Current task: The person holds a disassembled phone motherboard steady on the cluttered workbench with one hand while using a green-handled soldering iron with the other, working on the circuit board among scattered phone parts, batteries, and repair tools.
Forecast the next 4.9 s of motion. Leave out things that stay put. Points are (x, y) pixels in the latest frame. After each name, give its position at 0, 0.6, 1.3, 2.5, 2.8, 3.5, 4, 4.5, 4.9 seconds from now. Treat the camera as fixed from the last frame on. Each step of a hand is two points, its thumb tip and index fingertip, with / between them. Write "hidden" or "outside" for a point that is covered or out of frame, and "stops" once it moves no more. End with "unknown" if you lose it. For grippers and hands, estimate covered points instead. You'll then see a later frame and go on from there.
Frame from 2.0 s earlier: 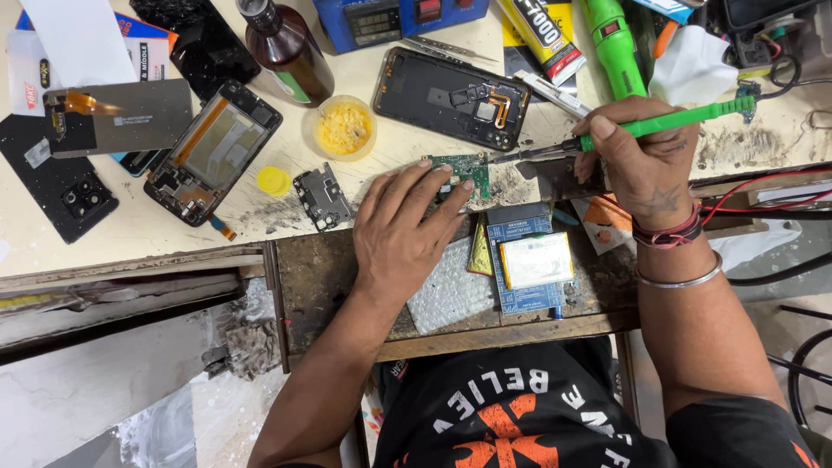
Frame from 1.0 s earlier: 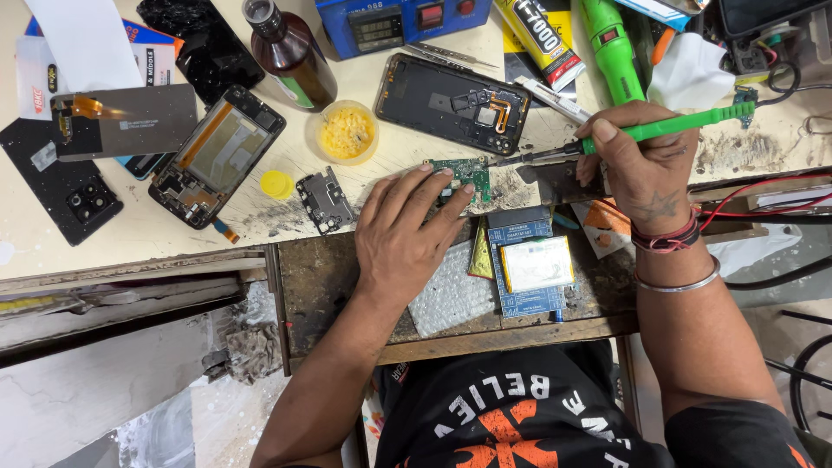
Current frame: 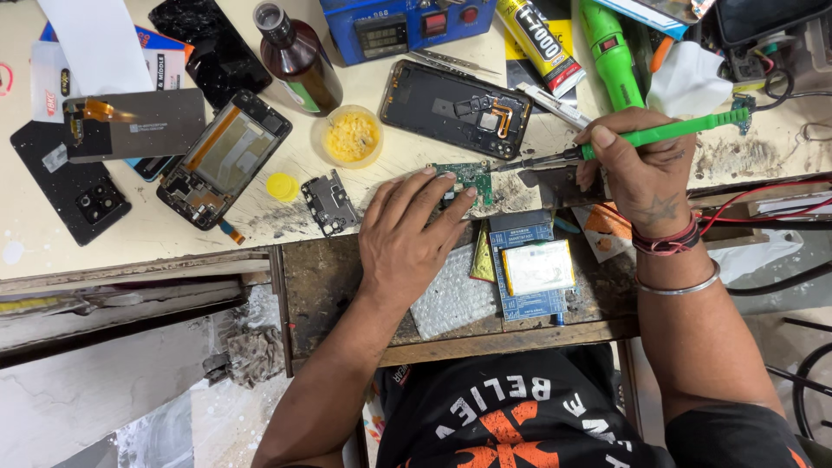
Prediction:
green-handled soldering iron: (630, 139) (631, 137) (613, 128) (615, 125) (615, 123) (614, 121) (614, 122) (617, 134) (622, 137)
right hand: (601, 134)/(591, 139) (598, 131)/(587, 138) (590, 124)/(578, 128) (588, 122)/(574, 124) (589, 120)/(576, 122) (586, 120)/(573, 122) (586, 121)/(571, 125) (583, 130)/(572, 137) (589, 133)/(579, 137)

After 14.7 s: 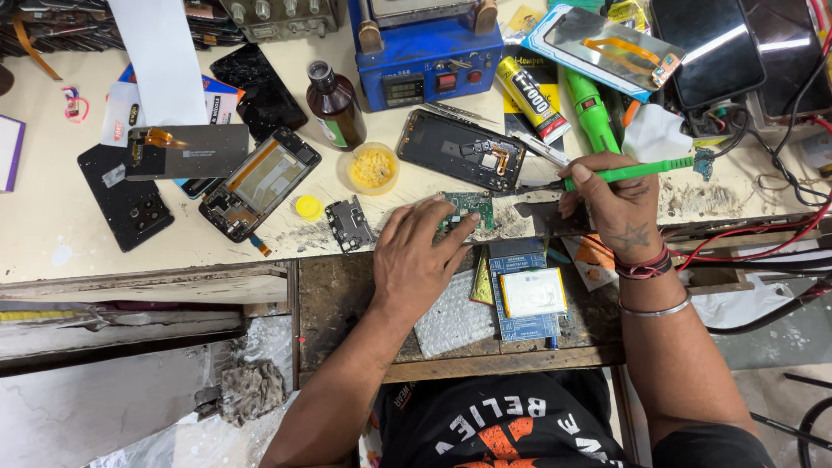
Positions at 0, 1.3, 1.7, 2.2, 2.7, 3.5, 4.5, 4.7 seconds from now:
right hand: (579, 172)/(570, 176) (582, 177)/(585, 177) (584, 168)/(593, 178) (577, 168)/(587, 180) (576, 169)/(584, 181) stops

